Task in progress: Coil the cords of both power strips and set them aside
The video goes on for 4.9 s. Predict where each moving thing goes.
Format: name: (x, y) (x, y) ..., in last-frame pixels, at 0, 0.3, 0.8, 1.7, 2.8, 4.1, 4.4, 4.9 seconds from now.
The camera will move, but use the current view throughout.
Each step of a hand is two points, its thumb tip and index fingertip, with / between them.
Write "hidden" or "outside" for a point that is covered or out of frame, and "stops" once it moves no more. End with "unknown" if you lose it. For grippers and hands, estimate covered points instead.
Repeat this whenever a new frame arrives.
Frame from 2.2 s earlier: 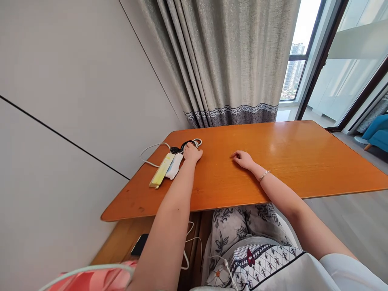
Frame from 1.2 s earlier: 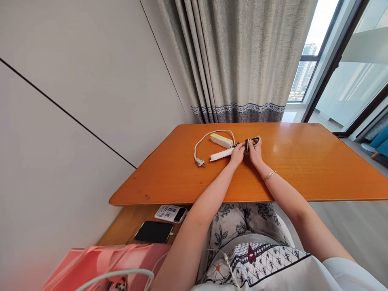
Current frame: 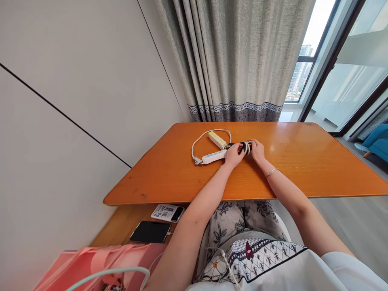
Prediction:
left hand: (243, 150)/(245, 147) (243, 150)/(244, 148) (240, 148)/(243, 146) (243, 150)/(242, 145) (240, 150)/(237, 144) (244, 147)/(246, 149) (237, 143)/(241, 145) unknown
right hand: (253, 141)/(247, 142) (250, 141)/(246, 144) (243, 148)/(250, 139) (247, 148)/(247, 137) (247, 145)/(250, 138) (250, 141)/(253, 132) (245, 146)/(244, 149) (244, 164)/(243, 162)

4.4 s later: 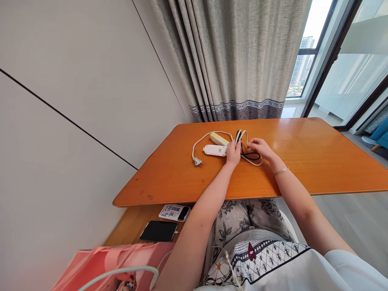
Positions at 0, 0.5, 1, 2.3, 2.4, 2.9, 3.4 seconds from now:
white power strip with white cord: (215, 150) (216, 150) (219, 152) (223, 165) (224, 166) (217, 168) (243, 156)
right hand: (246, 145)/(246, 147) (246, 163)/(245, 160) (264, 130)/(251, 139) unknown

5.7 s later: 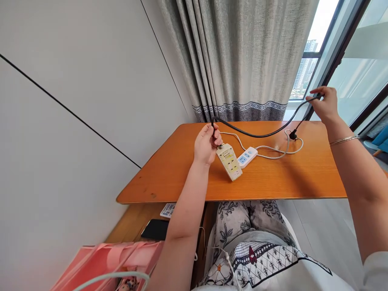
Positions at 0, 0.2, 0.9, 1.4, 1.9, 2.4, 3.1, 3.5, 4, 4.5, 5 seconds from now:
yellow power strip with black cord: (229, 162) (226, 163) (230, 166) (234, 167) (242, 169) (249, 178) (244, 179) (245, 189) (241, 180) (241, 178) (248, 187)
left hand: (214, 121)/(215, 129) (219, 127)/(218, 132) (234, 135)/(232, 139) (214, 124)/(216, 139) (233, 129)/(235, 144) (252, 145)/(249, 158) (250, 149)/(247, 163) (215, 137)/(218, 150) (210, 137)/(215, 150) (222, 133)/(226, 153) (247, 152)/(246, 171)

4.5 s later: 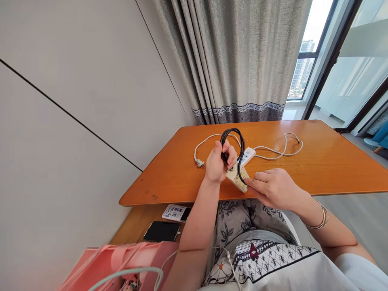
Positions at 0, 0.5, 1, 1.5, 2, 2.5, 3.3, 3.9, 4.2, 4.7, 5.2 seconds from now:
yellow power strip with black cord: (238, 176) (244, 184) (244, 185) (241, 174) (240, 176) (242, 180) (244, 187) (246, 179) (245, 177) (246, 180) (245, 181)
left hand: (218, 133)/(223, 153) (241, 151)/(242, 169) (233, 139)/(233, 161) (201, 135)/(210, 152) (232, 154)/(239, 164) (236, 159)/(244, 169) (234, 135)/(236, 143) (240, 144)/(241, 143) (243, 150)/(243, 143) (242, 141)/(246, 146) (242, 142)/(246, 146)
right hand: (250, 187)/(247, 185) (242, 169)/(237, 154) (246, 146)/(240, 145) (254, 164)/(251, 151) (248, 169)/(251, 165) (258, 175)/(243, 171) (248, 137)/(249, 141) (254, 138)/(253, 142) (258, 137)/(257, 141) (255, 138)/(258, 143) (253, 139)/(252, 139)

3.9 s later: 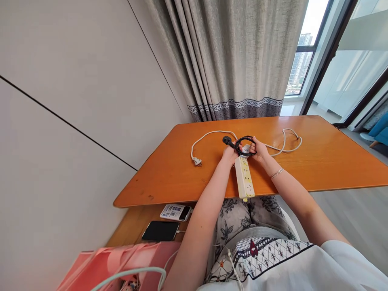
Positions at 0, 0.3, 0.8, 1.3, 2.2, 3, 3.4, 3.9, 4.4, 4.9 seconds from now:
yellow power strip with black cord: (244, 177) (244, 175) (244, 178) (244, 179) (246, 175) (246, 178) (247, 180) (243, 170) (240, 161) (245, 141)
left hand: (238, 141)/(238, 140) (241, 147)/(241, 140) (240, 138)/(244, 143) (240, 139)/(244, 143) (235, 135)/(240, 140) (240, 143)/(239, 140) (239, 141)/(241, 141) (225, 133)/(224, 140) (211, 131)/(214, 141) (228, 135)/(227, 139)
right hand: (252, 135)/(251, 139) (256, 134)/(255, 138) (253, 134)/(256, 140) (251, 136)/(250, 136) (247, 140)/(247, 141) (251, 140)/(248, 136) (251, 140)/(249, 135) (238, 151)/(238, 149) (245, 173)/(240, 161) (253, 140)/(257, 127)

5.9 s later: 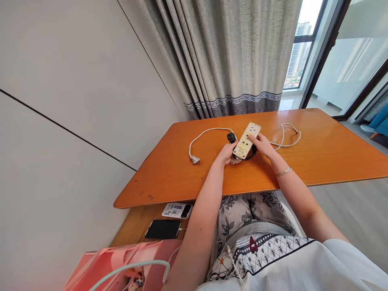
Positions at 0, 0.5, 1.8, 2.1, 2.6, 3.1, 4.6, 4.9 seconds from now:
yellow power strip with black cord: (247, 141) (245, 140) (311, 124) stops
white power strip with white cord: (236, 160) (236, 160) (236, 160) (241, 151) (240, 150) (236, 146) (236, 168) (243, 176)
left hand: (241, 140)/(243, 142) (236, 135)/(240, 139) (235, 140)/(236, 139) (236, 140)/(237, 139) (245, 146)/(243, 143) (238, 153)/(235, 140) (239, 155)/(237, 162) (224, 143)/(226, 151)
right hand: (246, 136)/(247, 136) (247, 143)/(247, 139) (309, 122)/(312, 121) (314, 127)/(316, 125) (276, 132)/(280, 132) (261, 154)/(258, 155) (283, 175)/(278, 171) (281, 189)/(269, 177)

